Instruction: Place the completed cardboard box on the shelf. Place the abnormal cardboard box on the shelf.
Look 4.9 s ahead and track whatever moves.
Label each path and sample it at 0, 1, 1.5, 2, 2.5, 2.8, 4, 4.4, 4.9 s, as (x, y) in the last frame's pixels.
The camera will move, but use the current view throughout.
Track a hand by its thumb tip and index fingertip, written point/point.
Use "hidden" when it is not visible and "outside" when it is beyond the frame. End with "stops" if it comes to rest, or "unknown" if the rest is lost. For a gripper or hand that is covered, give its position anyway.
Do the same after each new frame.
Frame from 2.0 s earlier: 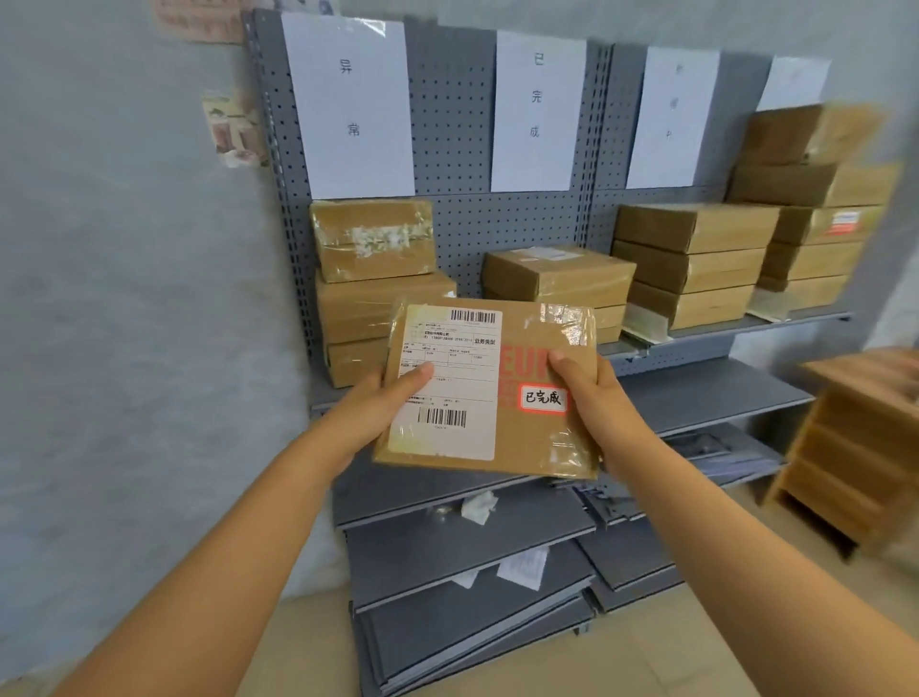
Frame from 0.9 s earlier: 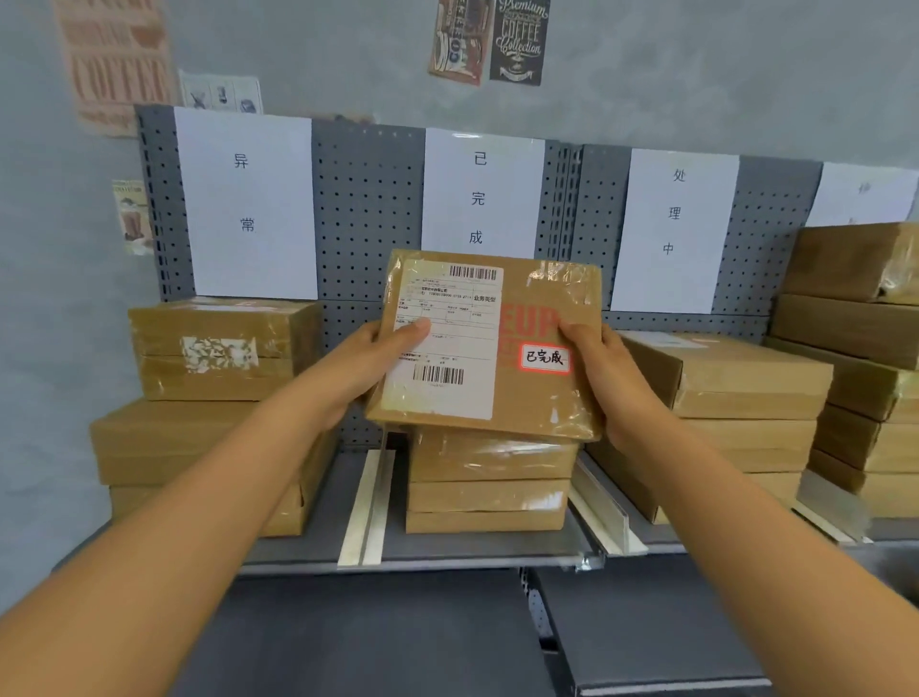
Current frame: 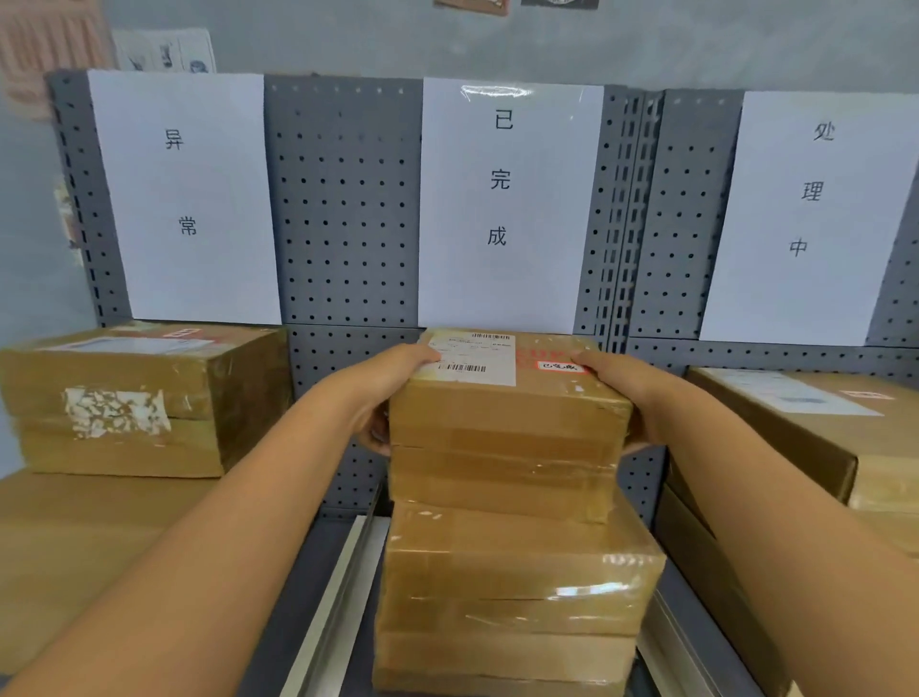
left hand: (441, 351)/(428, 388) (407, 313)/(404, 329) outside unknown
right hand: (567, 355)/(576, 394) (544, 306)/(547, 298) (89, 416)/(86, 355) outside unknown

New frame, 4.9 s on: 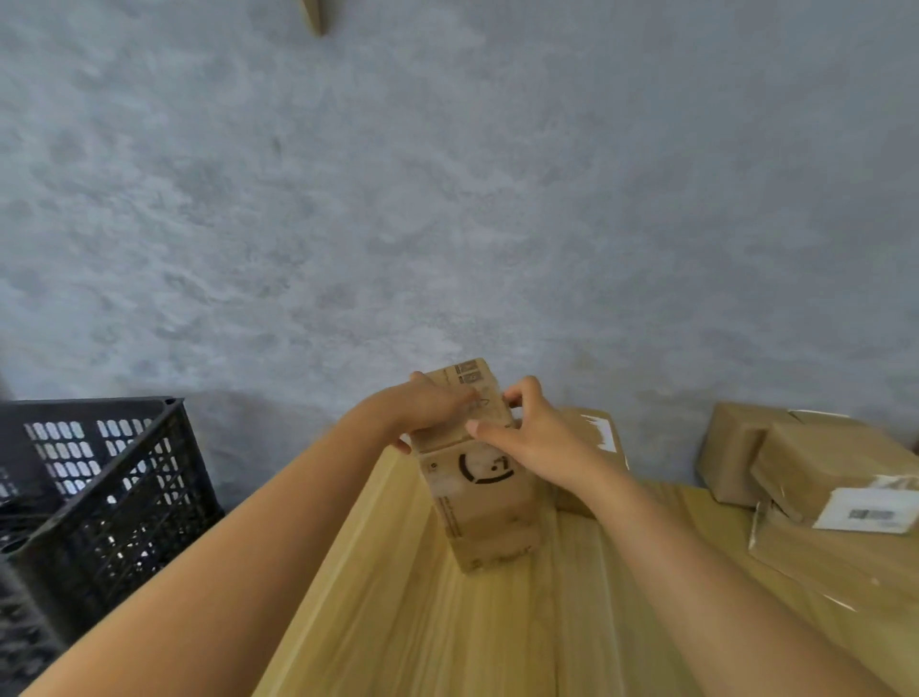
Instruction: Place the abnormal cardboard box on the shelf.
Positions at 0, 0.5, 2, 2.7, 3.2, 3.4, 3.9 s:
SF Express cardboard box with 异常件 sticker: (478, 467) (453, 454) (560, 448) outside hidden hidden hidden
left hand: (477, 387)/(430, 392) (460, 400)/(422, 395) (518, 420)/(493, 414) (642, 662)/(628, 634) unknown
right hand: (468, 422)/(497, 405) (505, 450)/(511, 439) (639, 419)/(635, 433) outside unknown

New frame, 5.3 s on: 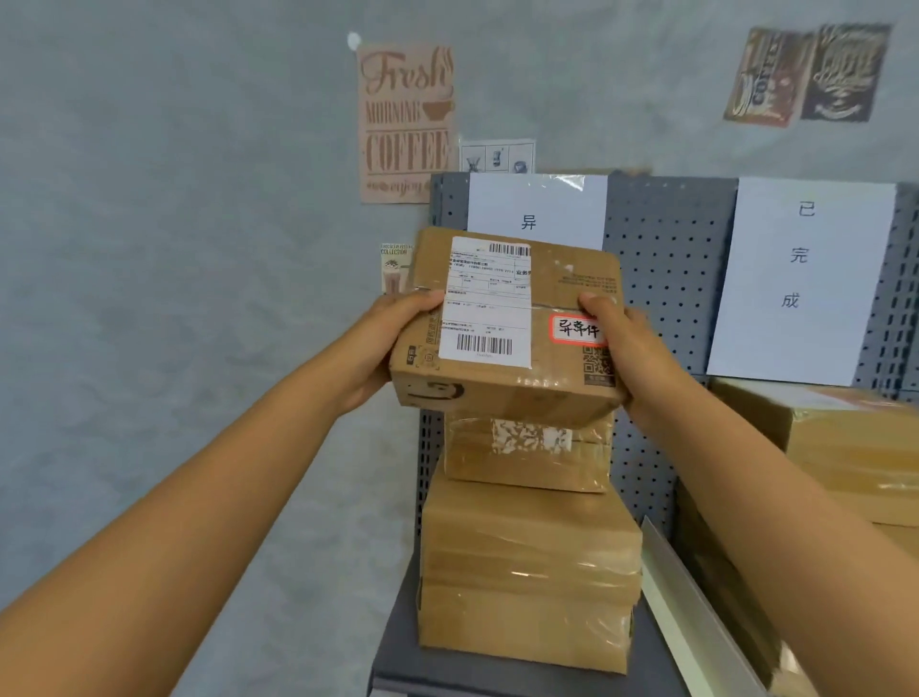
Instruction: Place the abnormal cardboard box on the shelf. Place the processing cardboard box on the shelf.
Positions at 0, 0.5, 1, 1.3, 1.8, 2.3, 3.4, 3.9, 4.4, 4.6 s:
SF Express cardboard box with 异常件 sticker: (513, 323) (533, 325) (535, 346) (533, 346) (533, 346) hidden hidden hidden hidden hidden
left hand: (442, 295)/(463, 302) (482, 286)/(494, 302) (483, 300)/(482, 318) (448, 282)/(453, 299) (316, 393)/(299, 367) outside unknown
right hand: (580, 296)/(581, 312) (577, 289)/(572, 308) (586, 312)/(593, 331) (585, 265)/(585, 268) (375, 375)/(362, 344) outside unknown

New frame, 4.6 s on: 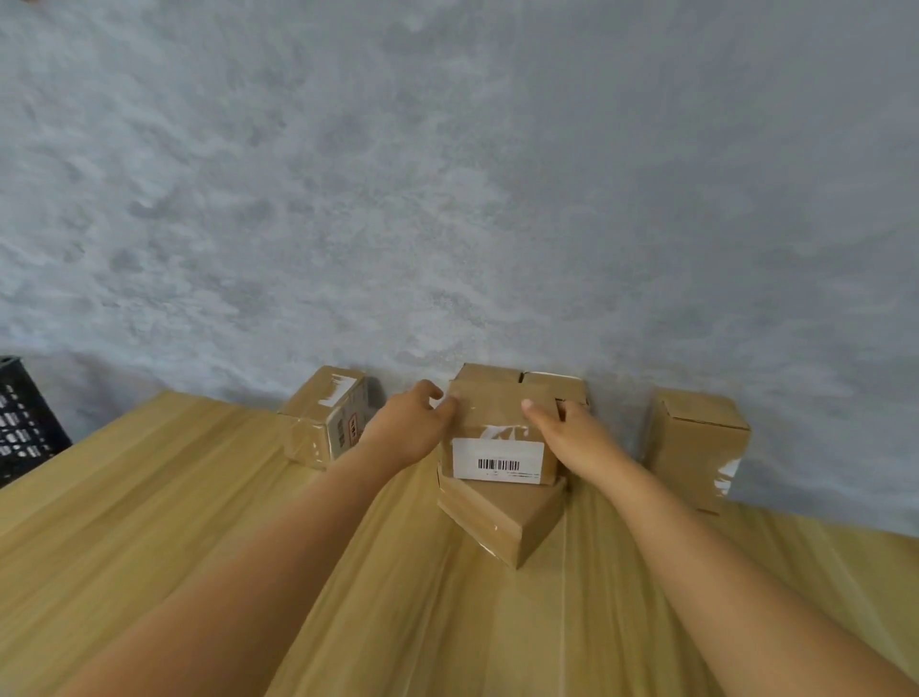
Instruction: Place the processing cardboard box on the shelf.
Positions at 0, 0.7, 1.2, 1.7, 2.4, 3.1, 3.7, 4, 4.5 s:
small cardboard box with barcode label and 处理中 sticker: (500, 433) (500, 410) (497, 374) (455, 359) (464, 394) (447, 409) (477, 448) (559, 411) (646, 531)
left hand: (456, 389)/(440, 391) (415, 372)/(403, 351) (411, 335)/(413, 357) (416, 337)/(432, 365) (409, 387)/(415, 347) (429, 402)/(427, 371) (460, 390)/(464, 397) (454, 359)/(452, 340) (522, 467)/(537, 428)
right hand: (521, 398)/(537, 417) (528, 373)/(535, 389) (502, 403)/(551, 328) (469, 406)/(511, 310) (492, 380)/(512, 358) (474, 406)/(516, 395) (517, 391)/(501, 395) (612, 385)/(594, 390) (744, 545)/(697, 533)

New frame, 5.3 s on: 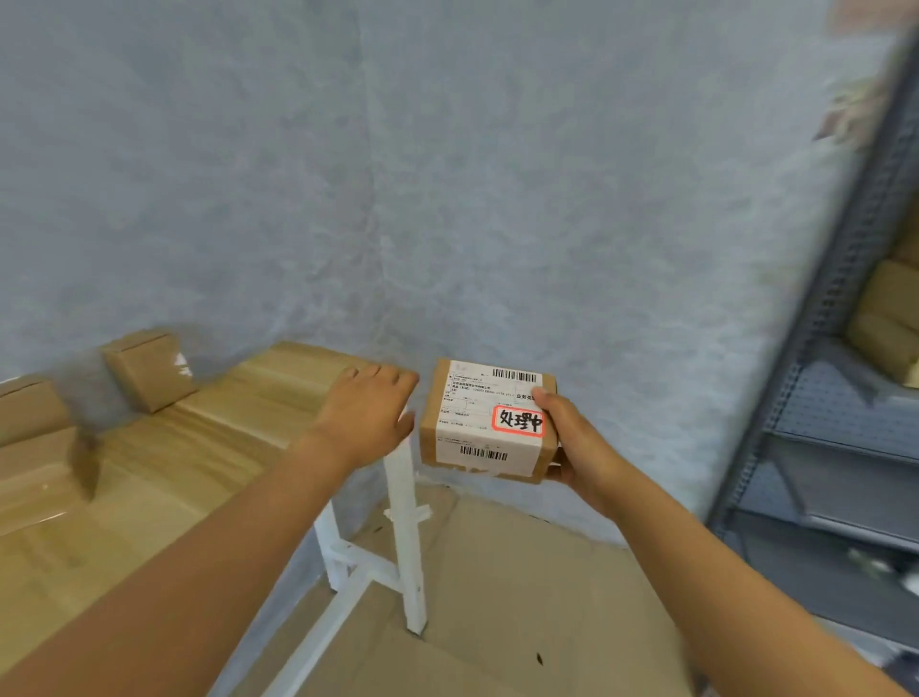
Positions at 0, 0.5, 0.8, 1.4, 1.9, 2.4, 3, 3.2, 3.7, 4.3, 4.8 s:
small cardboard box with barcode label and 处理中 sticker: (488, 420) outside outside outside outside outside outside outside outside outside outside
left hand: (420, 407)/(417, 376) (888, 495)/(873, 449) outside outside outside outside outside outside outside outside outside
right hand: (536, 390)/(518, 400) outside outside outside unknown

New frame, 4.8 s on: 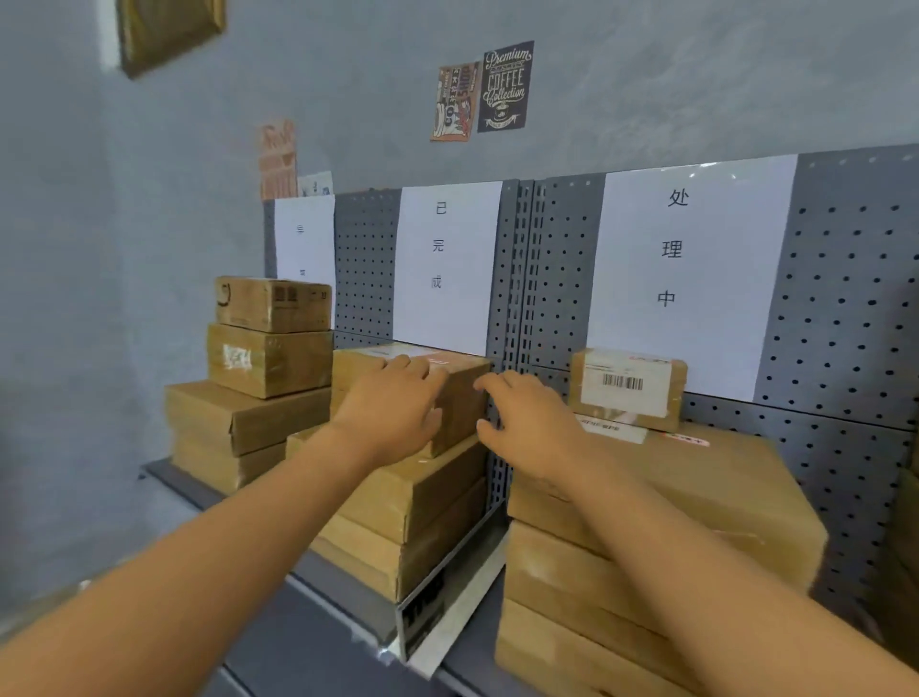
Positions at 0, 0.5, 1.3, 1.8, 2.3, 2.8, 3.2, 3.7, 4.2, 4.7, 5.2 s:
left hand: (444, 402)/(446, 372) (81, 465)/(91, 426) outside outside outside outside outside outside outside outside outside
right hand: (475, 414)/(472, 376) (173, 463)/(169, 416) outside outside outside outside outside outside outside outside outside

